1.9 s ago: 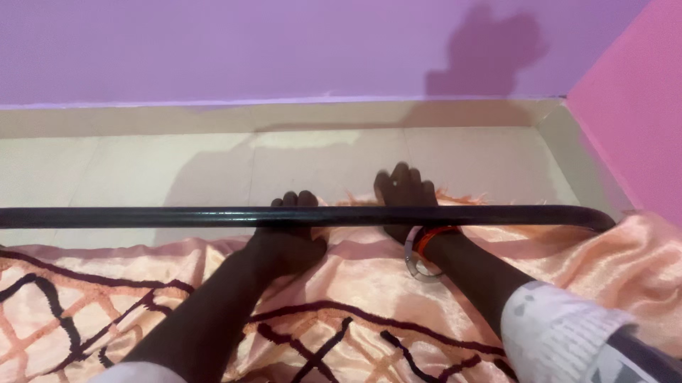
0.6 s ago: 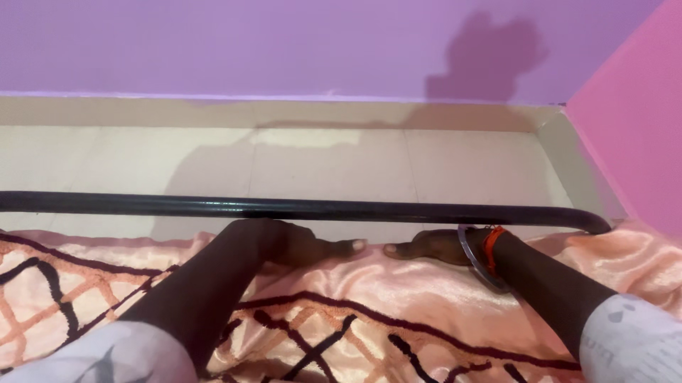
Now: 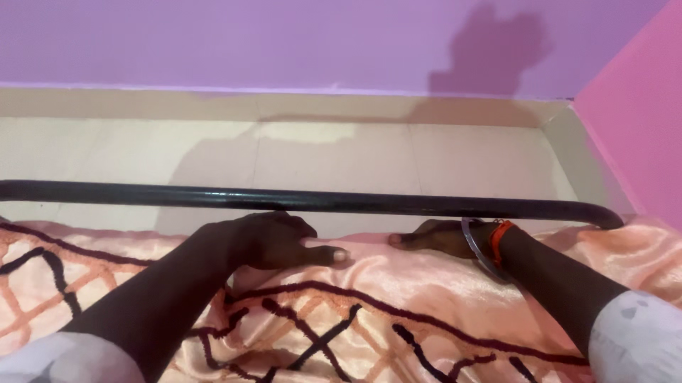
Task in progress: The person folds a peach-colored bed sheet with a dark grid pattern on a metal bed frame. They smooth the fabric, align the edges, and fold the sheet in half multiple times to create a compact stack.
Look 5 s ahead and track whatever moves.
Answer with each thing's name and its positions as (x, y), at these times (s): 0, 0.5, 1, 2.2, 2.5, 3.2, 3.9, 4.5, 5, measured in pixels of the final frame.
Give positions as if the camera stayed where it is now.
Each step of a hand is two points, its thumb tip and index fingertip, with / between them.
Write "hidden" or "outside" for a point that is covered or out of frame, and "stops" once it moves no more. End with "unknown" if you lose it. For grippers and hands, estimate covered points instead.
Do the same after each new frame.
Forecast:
peach satin bed sheet with dark grid pattern: (341, 306) (344, 305) (366, 304) (431, 320) (421, 319) (431, 317) (444, 323) (453, 312) (457, 312)
left hand: (342, 255)/(309, 248) (332, 238)/(290, 249) (333, 243)/(296, 250) (474, 247)/(434, 233) (490, 243)/(452, 222) (496, 248)/(465, 210) (485, 256)/(455, 215) (482, 257)/(470, 202) (510, 244)/(523, 208)
right hand: (395, 247)/(408, 260) (393, 245)/(408, 258) (395, 242)/(413, 238) (527, 235)/(525, 224) (549, 225)/(582, 201) (537, 224)/(575, 209) (572, 229)/(581, 207) (593, 206)/(600, 207) (595, 189)/(603, 200)

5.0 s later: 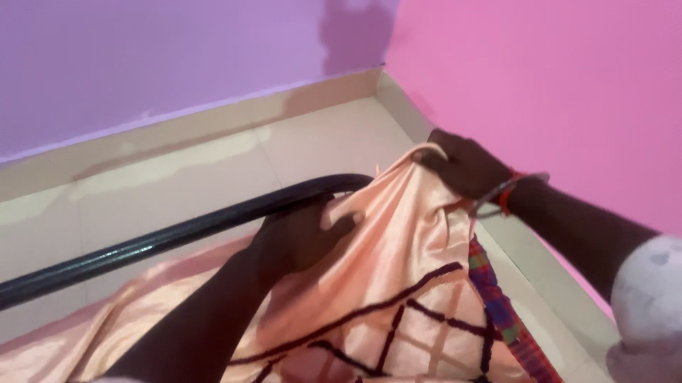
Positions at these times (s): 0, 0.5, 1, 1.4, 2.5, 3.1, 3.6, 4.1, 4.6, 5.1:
peach satin bed sheet with dark grid pattern: (341, 293) (347, 296) (328, 304) (335, 298) (357, 291) (358, 302) (356, 305) (379, 311) (387, 304) (390, 306)
left hand: (358, 219)/(363, 186) (359, 219)/(364, 192) (364, 208)/(343, 214) (367, 217)/(369, 192) (362, 216)/(370, 198) (351, 209)/(358, 208) (391, 204)/(380, 214) (472, 212)/(422, 186) (467, 203)/(417, 203) (444, 195)/(413, 183)
right hand: (416, 156)/(426, 163) (444, 154)/(461, 161) (447, 163)/(465, 179) (442, 147)/(456, 165) (456, 143)/(458, 151) (435, 164)/(438, 184) (446, 171)/(445, 199) (431, 171)/(433, 186) (470, 188)/(447, 209) (454, 196)/(457, 223)

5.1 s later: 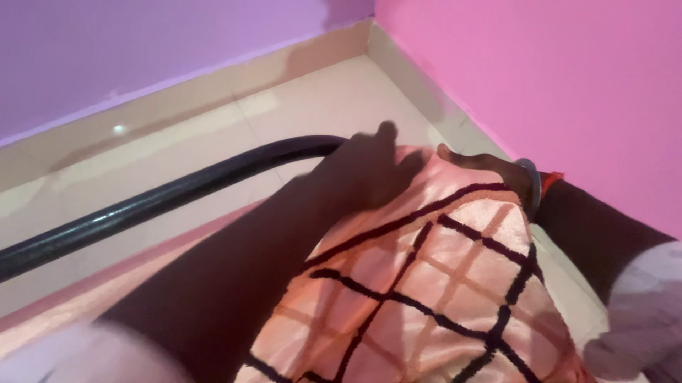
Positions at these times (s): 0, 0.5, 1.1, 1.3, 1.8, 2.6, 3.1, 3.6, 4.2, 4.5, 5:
peach satin bed sheet with dark grid pattern: (373, 277) (351, 281) (347, 286) (330, 299) (336, 289) (344, 284) (251, 302) (277, 297) (278, 296) (306, 283) (287, 272)
left hand: (418, 155)/(386, 146) (390, 190)/(380, 163) (334, 247)/(331, 193) (350, 249)/(322, 179) (351, 244)/(321, 179) (353, 242)/(322, 177) (347, 263)/(326, 213) (355, 334)/(344, 308) (385, 336)/(370, 335) (284, 271)/(283, 260) (236, 252)/(187, 203)
right hand: (430, 156)/(436, 184) (426, 150)/(446, 138) (385, 176)/(387, 133) (374, 188)/(377, 136) (374, 184)/(378, 129) (374, 184)/(381, 130) (361, 202)/(373, 149) (374, 296)/(371, 279) (365, 287)/(376, 284) (343, 254)/(356, 247) (294, 240)/(286, 169)

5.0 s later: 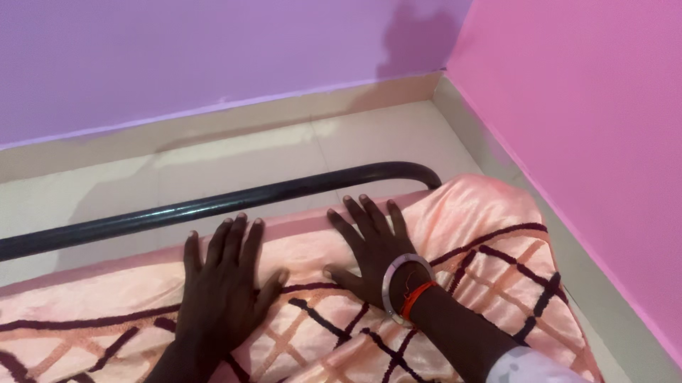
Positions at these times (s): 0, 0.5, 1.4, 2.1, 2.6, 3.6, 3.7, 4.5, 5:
peach satin bed sheet with dark grid pattern: (320, 298) (357, 302) (243, 341) (186, 344) (161, 349) (175, 354) (176, 358) (160, 380) (157, 374)
left hand: (282, 271)/(252, 223) (359, 294)/(350, 237) (397, 306)/(396, 256) (172, 322)/(127, 271) (167, 322)/(119, 273) (171, 316)/(127, 267) (172, 316)/(126, 268) (162, 319)/(116, 271) (158, 320)/(113, 272)
right hand: (330, 271)/(335, 209) (429, 251)/(457, 198) (370, 268)/(377, 237) (237, 299)/(238, 235) (230, 297)/(236, 233) (238, 294)/(241, 230) (236, 295)/(241, 230) (230, 290)/(229, 227) (227, 290)/(227, 229)

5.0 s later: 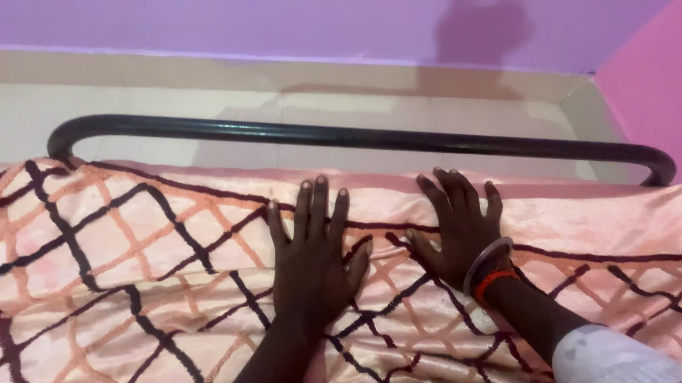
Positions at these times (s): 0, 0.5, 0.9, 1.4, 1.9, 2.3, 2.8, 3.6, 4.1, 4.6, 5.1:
peach satin bed sheet with dark grid pattern: (357, 287) (279, 278) (243, 281) (259, 283) (271, 276) (267, 282) (240, 288) (235, 264) (203, 283) (191, 336) (216, 328)
left hand: (367, 241)/(340, 190) (372, 243)/(342, 195) (365, 250)/(345, 197) (248, 232)/(218, 183) (256, 238)/(226, 191) (259, 238)/(231, 188) (254, 230)/(225, 184) (256, 229)/(227, 186) (259, 233)/(230, 188) (253, 241)/(222, 193) (235, 240)/(162, 183)
right hand: (411, 233)/(425, 175) (414, 234)/(429, 180) (384, 213)/(392, 167) (265, 230)/(260, 169) (274, 236)/(267, 173) (276, 234)/(273, 172) (271, 231)/(266, 170) (272, 231)/(269, 169) (276, 229)/(271, 169) (269, 234)/(257, 177) (238, 239)/(209, 197)

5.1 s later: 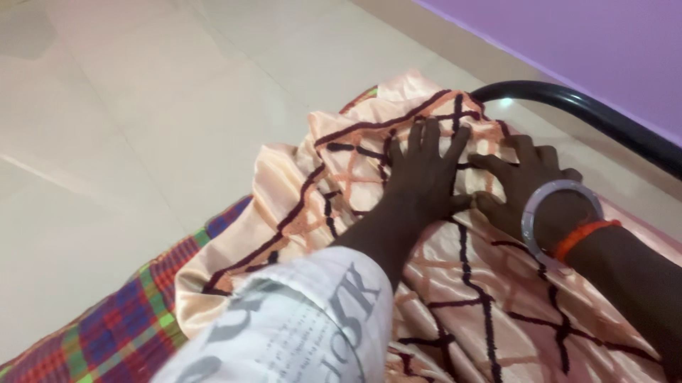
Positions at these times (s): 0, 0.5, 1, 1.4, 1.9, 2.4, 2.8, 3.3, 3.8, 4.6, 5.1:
peach satin bed sheet with dark grid pattern: (410, 250) (428, 246) (431, 248) (432, 247) (442, 258) (474, 271) (506, 279) (528, 288) (547, 294) (447, 252) (427, 262)
left hand: (473, 201)/(464, 127) (477, 202)/(465, 131) (483, 201)/(468, 134) (481, 206)/(469, 135) (486, 216)/(466, 142) (486, 208)/(464, 147) (449, 170)/(457, 142) (451, 194)/(460, 155) (451, 209)/(456, 158) (472, 228)/(459, 151) (417, 151)/(394, 112)
right hand: (477, 202)/(475, 158) (479, 199)/(478, 163) (475, 205)/(475, 166) (478, 206)/(475, 165) (483, 207)/(472, 157) (475, 212)/(467, 161) (473, 221)/(468, 162) (469, 210)/(467, 167) (474, 196)/(457, 156) (464, 199)/(468, 164) (481, 169)/(496, 149)

